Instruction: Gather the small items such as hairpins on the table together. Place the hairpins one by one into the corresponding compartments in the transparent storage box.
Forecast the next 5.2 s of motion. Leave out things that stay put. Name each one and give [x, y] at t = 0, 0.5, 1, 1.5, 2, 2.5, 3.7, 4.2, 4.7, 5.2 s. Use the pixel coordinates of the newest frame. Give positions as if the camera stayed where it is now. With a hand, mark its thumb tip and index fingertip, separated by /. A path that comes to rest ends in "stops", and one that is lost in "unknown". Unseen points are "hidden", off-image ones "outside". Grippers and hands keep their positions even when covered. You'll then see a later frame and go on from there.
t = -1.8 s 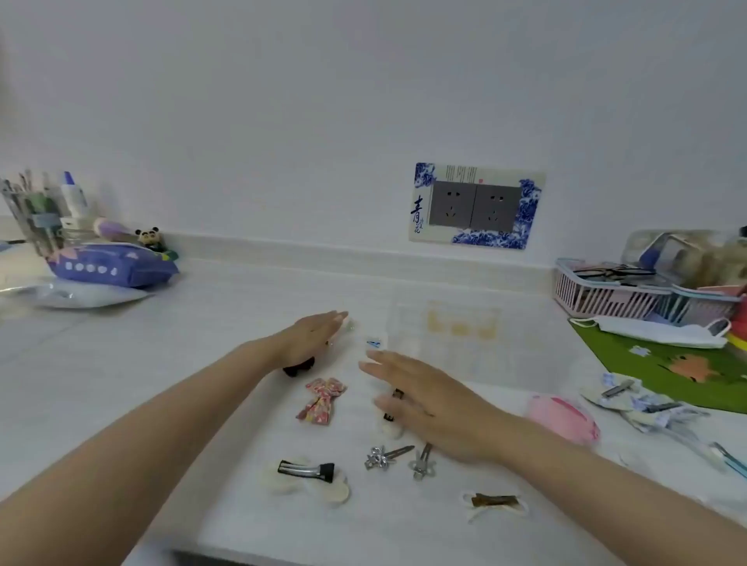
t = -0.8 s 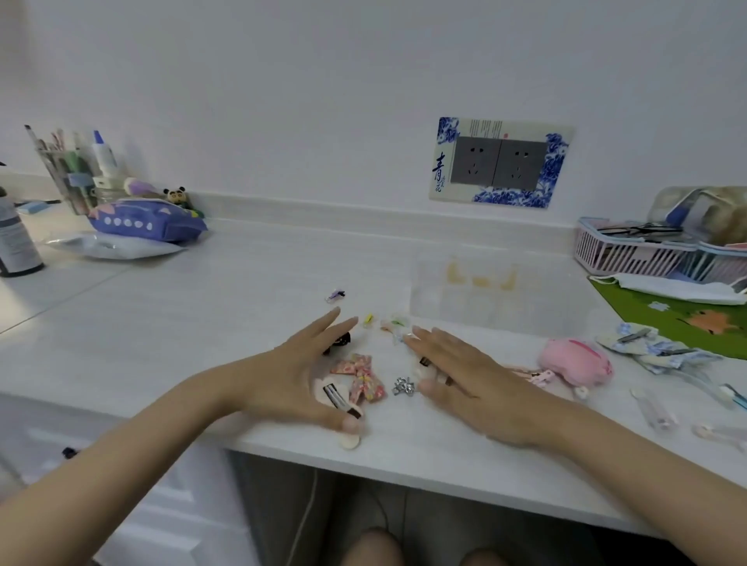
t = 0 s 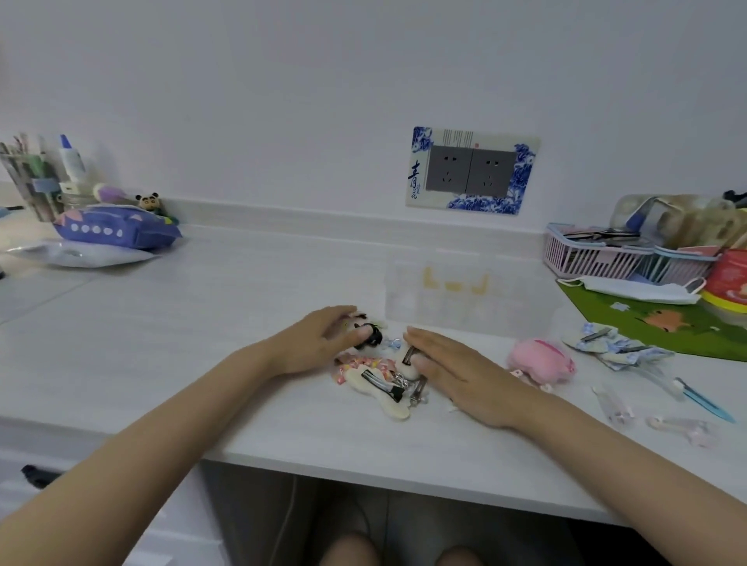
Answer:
pink plush hair clip: [542, 361] [542, 361] [512, 366] [496, 365] [478, 365] [473, 359] stops
blue checked bow clip: [595, 338] [592, 340] [547, 357] [532, 350] [509, 345] [515, 346] [570, 277] [574, 251] [595, 268] [595, 268]
blue checked bow clip: [635, 354] [617, 360] [555, 371] [500, 338] stops
small white bunny clip: [409, 359] [472, 357] [470, 350] [451, 342] stops
large white bunny clip: [381, 390] [437, 400] [460, 398] [434, 391] [443, 405] [435, 399] stops
translucent blue hair clip: hidden [551, 409] [551, 409] [551, 409] [508, 401] hidden [502, 390] stops
translucent pink hair clip: [613, 406] [613, 406] [595, 409] [522, 386] stops
translucent lilac hair clip: [680, 427] [680, 427] [645, 451] [527, 420] stops
black claw clip: [369, 335] [439, 347] [440, 347] [441, 347] [440, 355] [428, 351] hidden [416, 357] stops
pink floral bow clip: [360, 368] [434, 371] [455, 370] [435, 368] [439, 380] [417, 374] stops
silver flower clip: [418, 392] hidden hidden hidden hidden hidden [463, 396] stops
tiny black and white clip: [339, 304] [396, 325] [396, 325] [396, 325] [396, 325] hidden hidden hidden hidden hidden
left hand: [372, 328]/[365, 316] [476, 388]/[444, 320] [505, 388]/[477, 332] [433, 359]/[404, 317] [488, 406]/[473, 359] [443, 338]/[413, 314] [540, 292]/[529, 294] [503, 275]/[489, 269] [501, 283]/[491, 285] [507, 309]/[495, 307]
right hand: [416, 360]/[402, 330] [605, 311]/[572, 299] [563, 339]/[530, 339] [627, 368]/[609, 351] [507, 355]/[495, 336] [502, 398]/[502, 342] [554, 261]/[556, 262] [544, 242]/[554, 242] [534, 277]/[518, 304] [519, 315]/[526, 337]

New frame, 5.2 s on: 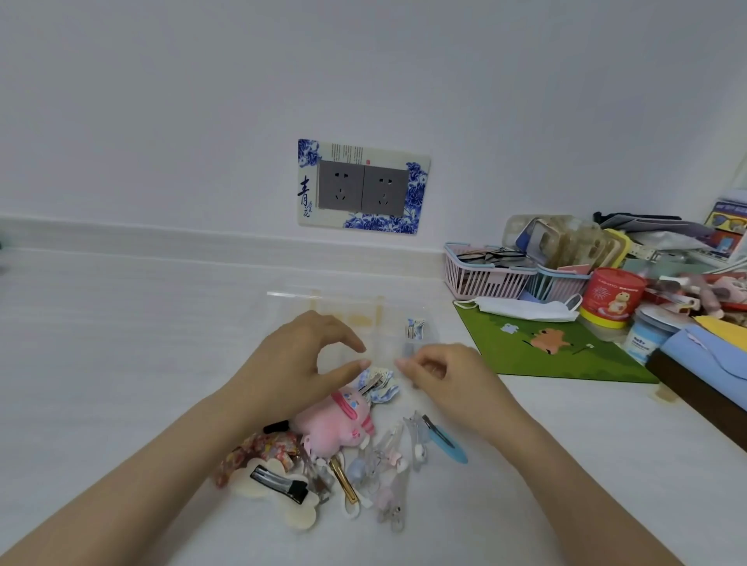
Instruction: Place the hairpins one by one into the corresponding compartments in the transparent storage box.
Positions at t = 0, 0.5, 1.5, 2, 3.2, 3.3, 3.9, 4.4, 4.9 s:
pink plush hair clip: [334, 422] [334, 422] [334, 422] [334, 422] [335, 411] [339, 408] [293, 289] [270, 303] [261, 323]
blue checked bow clip: [377, 385] [390, 362] [421, 308] [409, 321] [414, 324] stops
left hand: [370, 361]/[367, 352] [404, 386]/[392, 354] [367, 328]/[360, 310] [365, 335]/[364, 317] [344, 438]/[349, 379] [343, 420]/[343, 370] [227, 288]/[244, 279] [241, 316]/[261, 295] [264, 335]/[280, 316]
right hand: [395, 360]/[406, 382] [396, 348]/[407, 361] [420, 286]/[430, 286] [417, 320]/[403, 325] [354, 415]/[361, 394] [351, 410]/[357, 383] [279, 308]/[298, 263] [260, 310]/[269, 276] [298, 322]/[291, 309]

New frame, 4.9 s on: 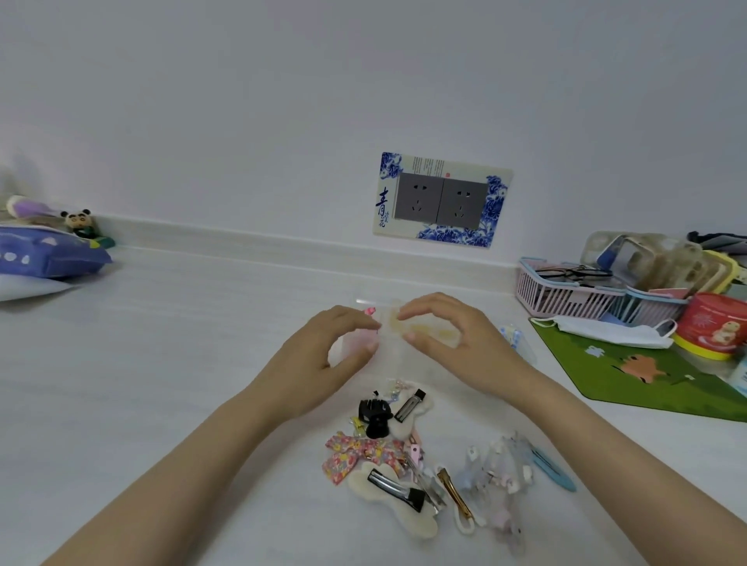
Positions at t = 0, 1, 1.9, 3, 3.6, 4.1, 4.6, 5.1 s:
small white bunny clip: [409, 408] [444, 366] [470, 360] [470, 360] hidden hidden hidden hidden
large white bunny clip: [394, 495] [394, 495] [394, 495] [402, 481] [485, 331] [476, 336] [476, 344] [485, 345]
left hand: [376, 342]/[382, 324] [435, 366]/[440, 364] [418, 340]/[417, 323] [402, 495]/[408, 473] [454, 323]/[457, 317] [434, 340]/[430, 321] [433, 348]/[429, 328] [525, 502]/[528, 424]
right hand: [403, 331]/[395, 318] [452, 360]/[447, 352] [483, 311]/[473, 318] [423, 505]/[408, 463] [500, 307]/[500, 303] [474, 317]/[478, 322] [479, 318]/[466, 345] [532, 437]/[515, 423]

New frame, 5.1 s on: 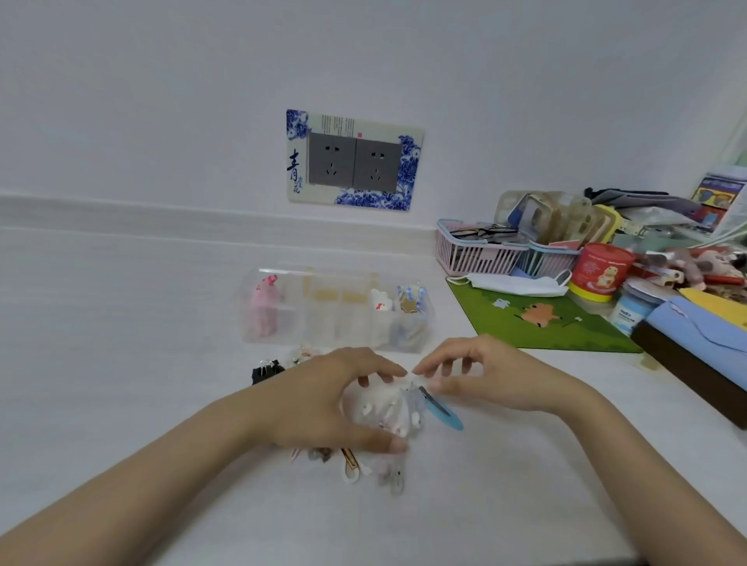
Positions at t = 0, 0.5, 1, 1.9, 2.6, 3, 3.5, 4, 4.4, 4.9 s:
light blue oval clip: [441, 410] [443, 396] [408, 284] [377, 326] stops
translucent clip with white charm: [413, 406] [413, 406] [413, 406] [413, 406] [398, 364] [394, 362] [388, 290] [343, 307] hidden hidden
translucent blue hair clip: [362, 425] [362, 425] [362, 425] [362, 425] [366, 414] [364, 413] [324, 348] [296, 301] [313, 317] [319, 319]
translucent pink hair clip: [386, 416] [386, 416] [386, 416] [386, 416] [386, 416] [386, 416] [386, 416] [386, 416] [386, 416] [369, 401]
left hand: [404, 446]/[416, 374] [403, 447]/[409, 366] [332, 308]/[341, 291] [360, 351]/[365, 348] [374, 426]/[372, 397] [373, 437]/[369, 396] [354, 365]/[345, 354] [321, 299]/[313, 296] [335, 313]/[325, 309] [336, 321]/[333, 305]
right hand: [423, 385]/[410, 375] [435, 404]/[426, 374] [406, 260]/[414, 257] [388, 359]/[389, 360] [389, 346]/[401, 337] [391, 341]/[402, 335] [392, 271]/[400, 272] [342, 296]/[347, 301] [376, 355]/[367, 348] [358, 401]/[358, 400]

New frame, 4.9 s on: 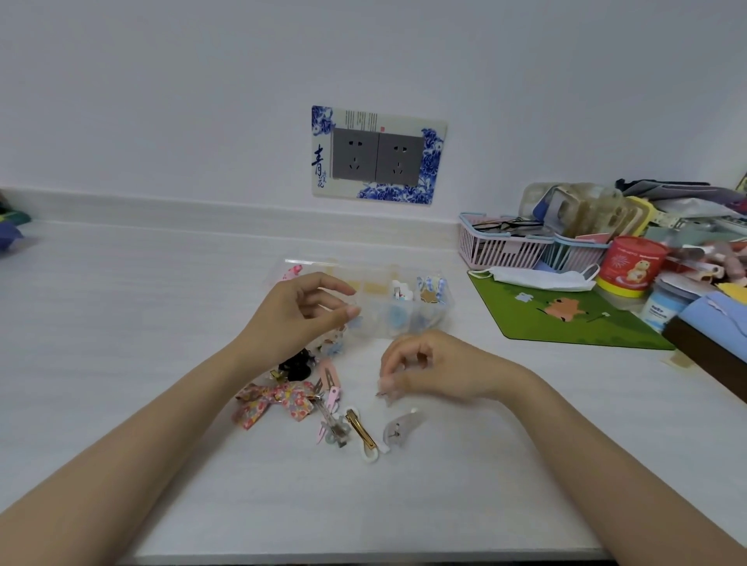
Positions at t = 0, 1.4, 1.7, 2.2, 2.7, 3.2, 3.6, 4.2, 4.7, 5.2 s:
translucent blue hair clip: [342, 307] [369, 316] [369, 316] hidden hidden hidden hidden hidden hidden hidden
translucent pink hair clip: [389, 386] [427, 283] [414, 275] [373, 287] hidden hidden hidden hidden hidden hidden
translucent lilac hair clip: [400, 429] [400, 429] [400, 429] [400, 429] [400, 429] [397, 392] [370, 264] [375, 288] [369, 294] [369, 294]
left hand: [358, 308]/[356, 294] [381, 266]/[376, 273] [346, 275]/[345, 268] [332, 298]/[337, 282] [407, 377]/[409, 350] [411, 420]/[416, 370] [389, 279]/[375, 242] [395, 291]/[388, 281] [319, 357]/[342, 321] [320, 414]/[344, 376]
right hand: [378, 386]/[378, 386] [425, 274]/[419, 271] [413, 258]/[410, 264] [363, 269]/[374, 268] [408, 300]/[404, 298] [420, 347]/[416, 345] [413, 314]/[409, 289] [408, 326]/[406, 286] [371, 373]/[375, 371] [354, 433]/[352, 410]

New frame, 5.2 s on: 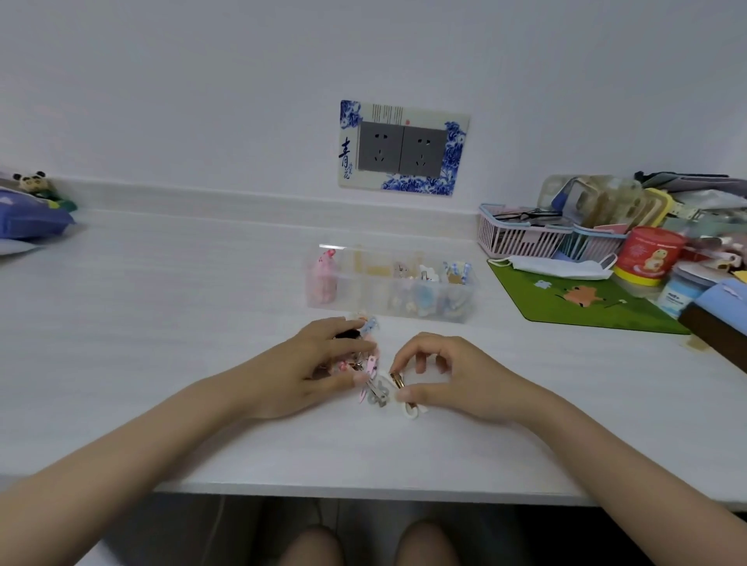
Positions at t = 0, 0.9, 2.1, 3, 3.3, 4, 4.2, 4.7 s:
gold clip with white bow: [404, 392] [377, 276] hidden hidden hidden hidden hidden hidden
black claw clip: [347, 336] [347, 336] [361, 287] [351, 271] [348, 291] stops
tiny black and white clip: hidden hidden [332, 324] [332, 324] [332, 324] [337, 312] [336, 263] [345, 273]
left hand: [365, 376]/[381, 347] [352, 288]/[352, 263] [366, 295]/[357, 267] [331, 290]/[329, 255] [332, 292]/[330, 258] [338, 317]/[333, 315] [339, 266]/[333, 271] [347, 250]/[344, 254]
right hand: [394, 395]/[391, 375] [370, 259]/[375, 256] [370, 287]/[364, 272] [351, 257]/[343, 257] [350, 269]/[342, 267] [353, 328]/[357, 322] [345, 333]/[353, 325] [352, 327]/[355, 325]

